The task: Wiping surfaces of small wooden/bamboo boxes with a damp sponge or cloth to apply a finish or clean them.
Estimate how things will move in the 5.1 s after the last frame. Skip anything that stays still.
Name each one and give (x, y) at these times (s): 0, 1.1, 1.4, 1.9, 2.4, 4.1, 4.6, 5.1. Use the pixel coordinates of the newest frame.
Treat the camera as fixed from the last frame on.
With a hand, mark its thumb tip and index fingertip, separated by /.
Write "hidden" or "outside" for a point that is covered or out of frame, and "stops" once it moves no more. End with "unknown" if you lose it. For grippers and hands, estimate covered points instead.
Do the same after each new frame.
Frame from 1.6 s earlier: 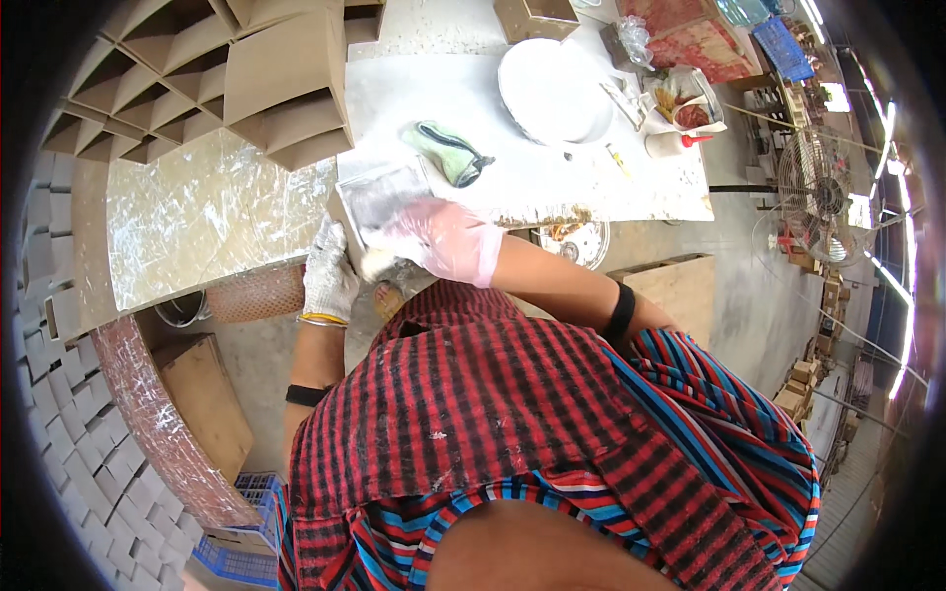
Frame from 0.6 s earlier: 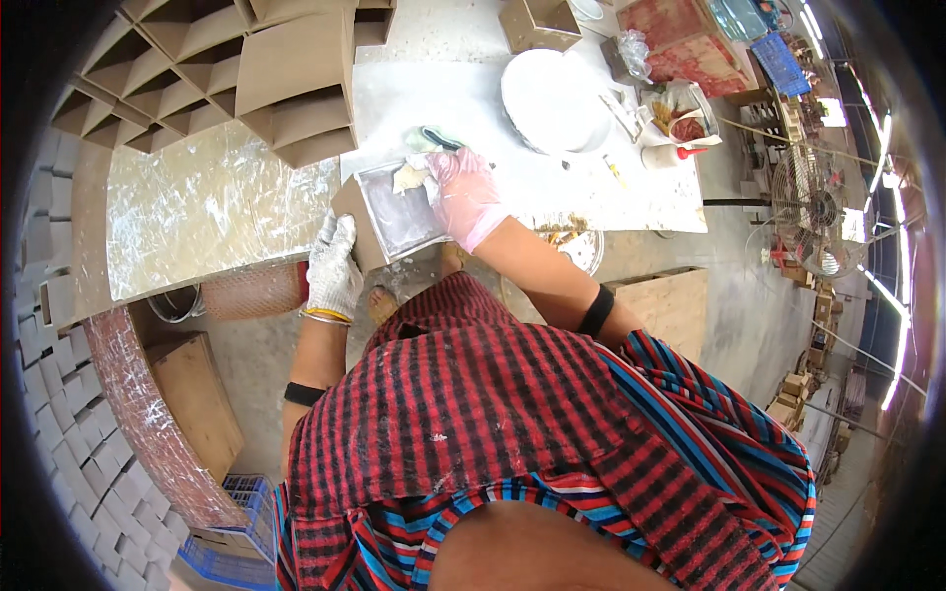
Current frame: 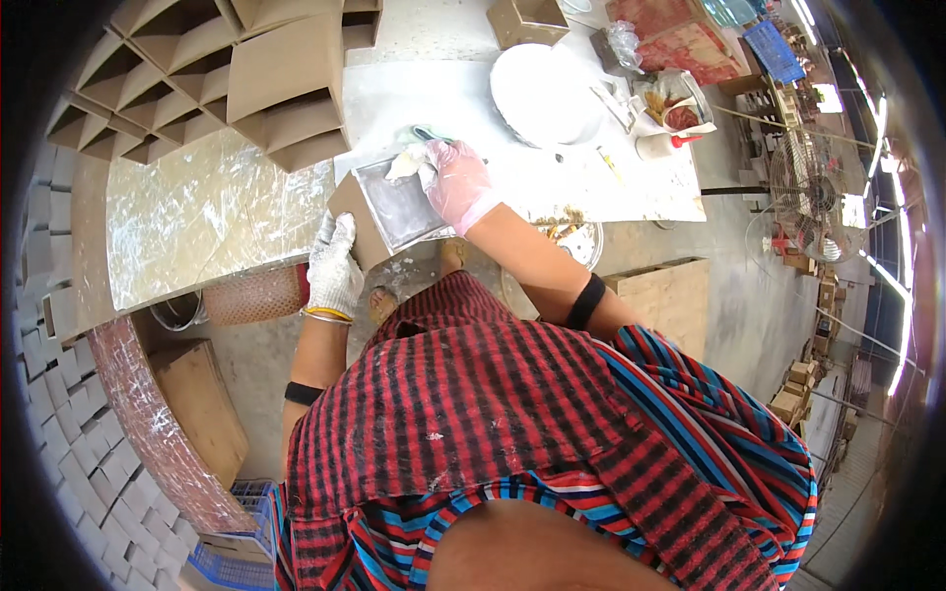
small open wooden box: (384, 211) (389, 215) (370, 212) (407, 168) (409, 157) (396, 191) (402, 174) (408, 170)
folded green cloth: (423, 136) (423, 136) (439, 125) (504, 93) (486, 207) (379, 173) (393, 106) (393, 117)
pale yellow rag: (404, 164) (438, 102) stops
left hand: (345, 217)/(346, 202) (341, 233)/(333, 213) (348, 244)/(332, 210) (420, 219)/(433, 188) (431, 212)/(427, 174) (436, 211)/(430, 192) (435, 217)/(432, 202) (437, 214)/(425, 197)
right hand: (423, 167)/(429, 149) (431, 103)/(430, 78) (418, 161)/(423, 129) (471, 130)/(475, 99) (467, 209)/(462, 178) (366, 170)/(346, 178) (379, 112)/(357, 111) (390, 120)/(369, 122)

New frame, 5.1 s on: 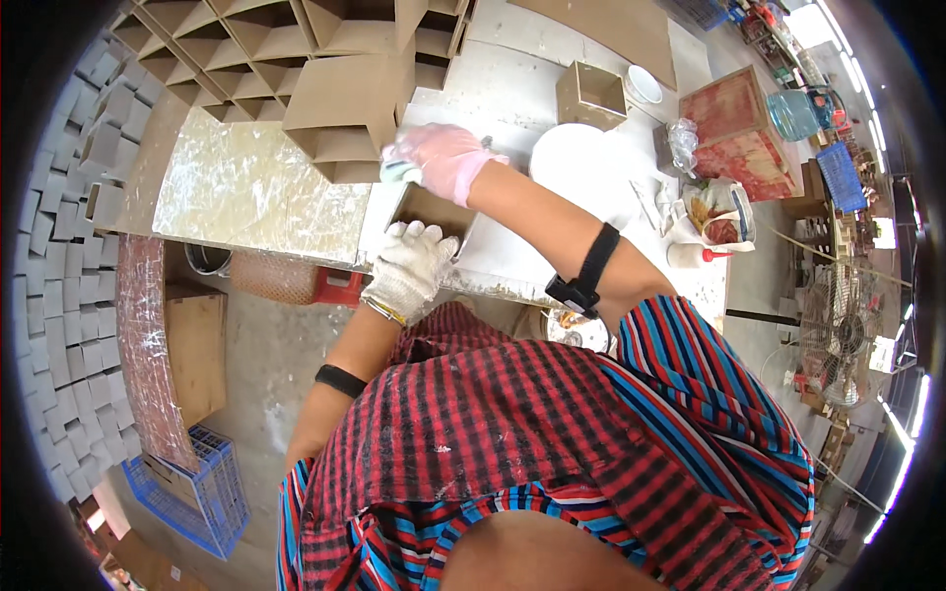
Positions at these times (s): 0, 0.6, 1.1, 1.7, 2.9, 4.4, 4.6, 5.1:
small open wooden box: (435, 216) (435, 208) (431, 210) (436, 207) (453, 235) (411, 217) (419, 206) (472, 138)
folded green cloth: (399, 170) (487, 190) (500, 200) (537, 224) (459, 196) (609, 209) (620, 206) (610, 165)
left hand: (447, 265)/(442, 246) (442, 268)/(444, 251) (426, 267)/(447, 237) (443, 256)/(451, 229) (449, 237)/(455, 210) (399, 223)/(408, 221) (404, 211)/(414, 209) (453, 125)/(471, 111)
right hand: (427, 166)/(410, 163) (481, 190)/(465, 176) (491, 200)/(485, 182) (526, 218)/(528, 193) (457, 198)/(442, 180) (605, 186)/(597, 180) (621, 186)/(605, 187) (593, 170)/(607, 140)

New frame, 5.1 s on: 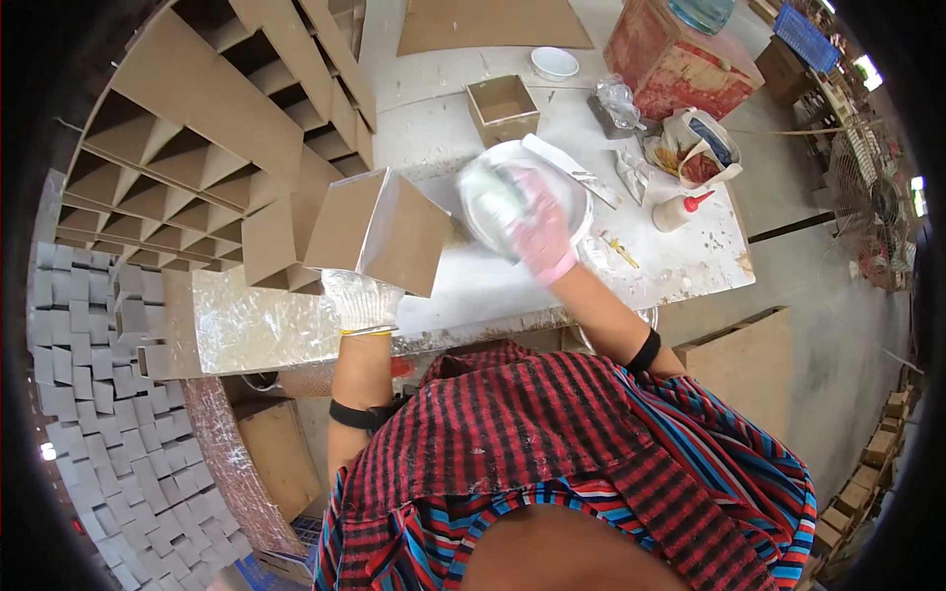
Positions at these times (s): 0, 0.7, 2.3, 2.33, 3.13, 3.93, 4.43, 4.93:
small open wooden box: (377, 232) (342, 240) (376, 267) (375, 281) (399, 285) (395, 258) (369, 242) (367, 229)
folded green cloth: (491, 197) (372, 202) (341, 240) (341, 279) (320, 255) (412, 149) (396, 200) (413, 212)
left hand: (354, 231)/(367, 208) (272, 242)/(313, 207) (294, 228)/(349, 211) (291, 228)/(347, 211) (317, 233)/(349, 210) (326, 250)/(353, 233) (321, 235)/(345, 215) (300, 220)/(335, 190)
right hand: (489, 204)/(491, 166) (363, 235)/(338, 190) (354, 234)/(302, 211) (351, 276)/(300, 257) (340, 286)/(285, 238) (402, 161)/(401, 111) (397, 214)/(376, 158) (401, 242)/(374, 217)

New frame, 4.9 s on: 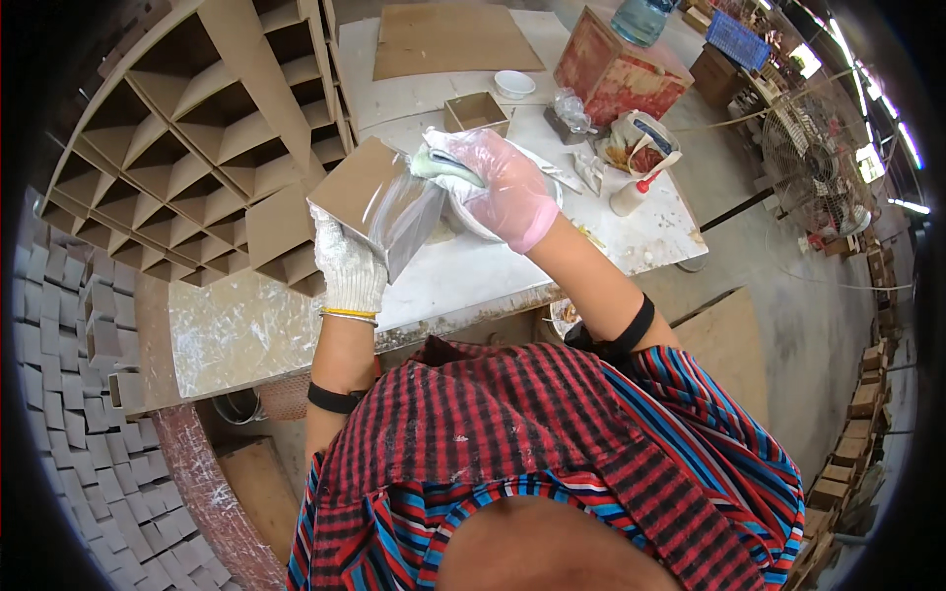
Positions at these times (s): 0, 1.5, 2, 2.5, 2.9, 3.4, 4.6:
small open wooden box: (377, 207) (382, 264) (397, 262) (391, 252) (395, 224) (354, 199) (343, 205)
folded green cloth: (442, 167) (346, 262) (346, 236) (369, 205) (419, 135) (383, 233) (389, 238)
left hand: (317, 196)/(347, 173) (337, 210)/(374, 203) (331, 220)/(363, 215) (324, 215)/(362, 205) (340, 221)/(366, 202) (332, 207)/(352, 188) (324, 205)/(341, 177)
right hand: (429, 194)/(410, 170) (368, 248)/(325, 237) (351, 244)/(309, 227) (378, 215)/(344, 186) (415, 132)/(409, 103) (400, 239)/(363, 213) (401, 235)/(376, 205)

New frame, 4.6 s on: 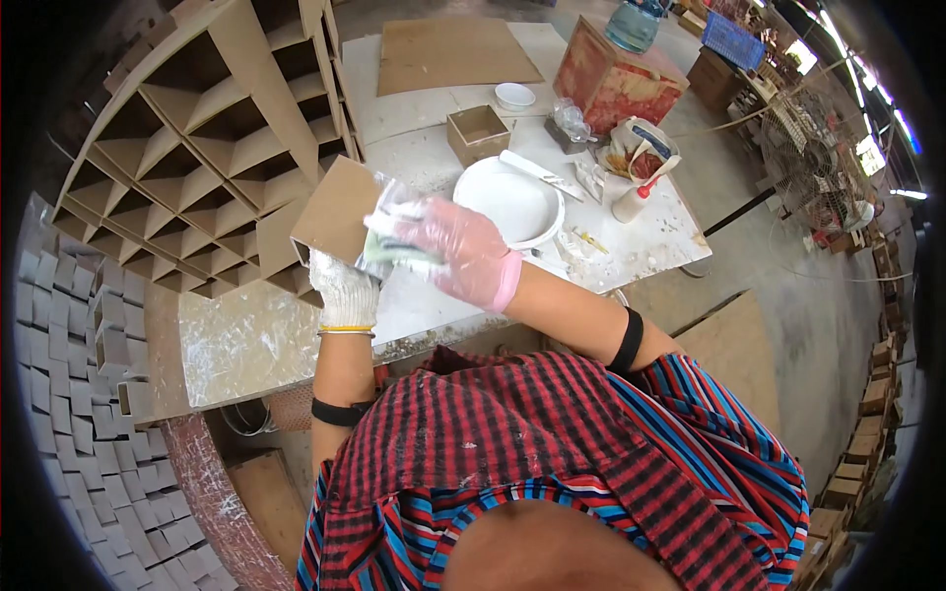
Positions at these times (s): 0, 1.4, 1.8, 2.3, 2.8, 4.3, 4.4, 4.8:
small open wooden box: (352, 216) hidden hidden (384, 254) (379, 268) (381, 249) (361, 233) (360, 235)
folded green cloth: (396, 245) (332, 213) (345, 192) (389, 170) (384, 217) (393, 190) (408, 175) (409, 193)
right hand: (407, 243)/(383, 214) (340, 233)/(303, 214) (352, 210)/(317, 195) (396, 187)/(376, 154) (395, 234)/(362, 201) (407, 193)/(380, 157) (426, 191)/(396, 156) (413, 211)/(394, 174)

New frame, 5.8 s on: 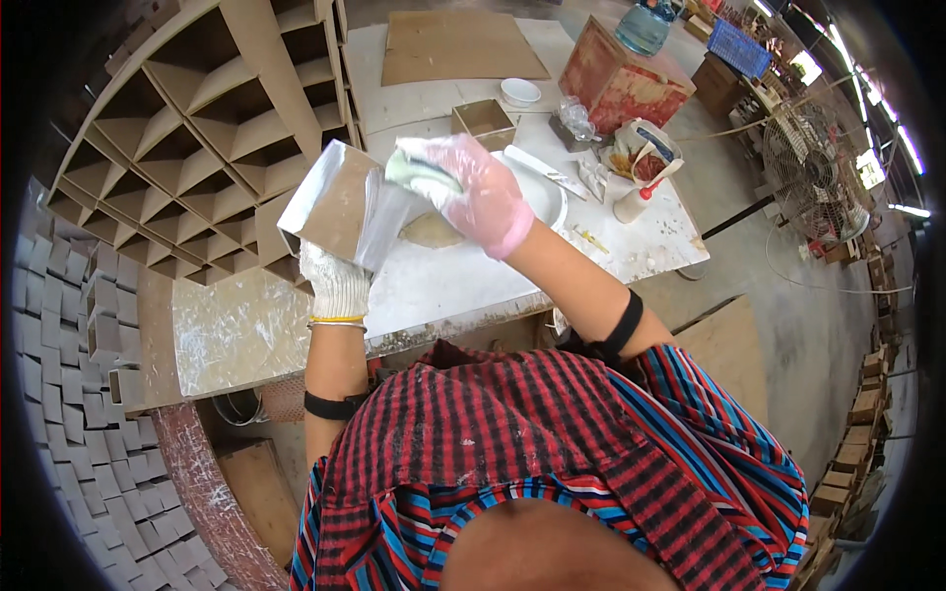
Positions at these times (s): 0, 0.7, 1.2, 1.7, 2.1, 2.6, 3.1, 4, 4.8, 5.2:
small open wooden box: (344, 207) (368, 228) (391, 254) (377, 236) (386, 244) (384, 245) (390, 246) (368, 232) (397, 217) (413, 262)
folded green cloth: (418, 173) (380, 246) (356, 236) (359, 253) (399, 176) (404, 174) (388, 193) (444, 162) (384, 288) (379, 227)
left hand: (309, 205)/(333, 177) (370, 214)/(381, 191) (374, 228)/(376, 208) (355, 220)/(364, 204) (338, 220)/(363, 209) (340, 216)/(367, 200) (349, 216)/(377, 207) (322, 211)/(345, 195) (371, 212)/(391, 205) (383, 216)/(402, 211)
right hand: (416, 204)/(399, 168) (403, 242)/(363, 229) (379, 248)/(338, 234) (377, 260)/(339, 249) (415, 188)/(391, 162) (417, 198)/(381, 178) (408, 209)/(371, 191) (448, 177)/(433, 152) (410, 286)/(368, 283) (400, 240)/(355, 220)

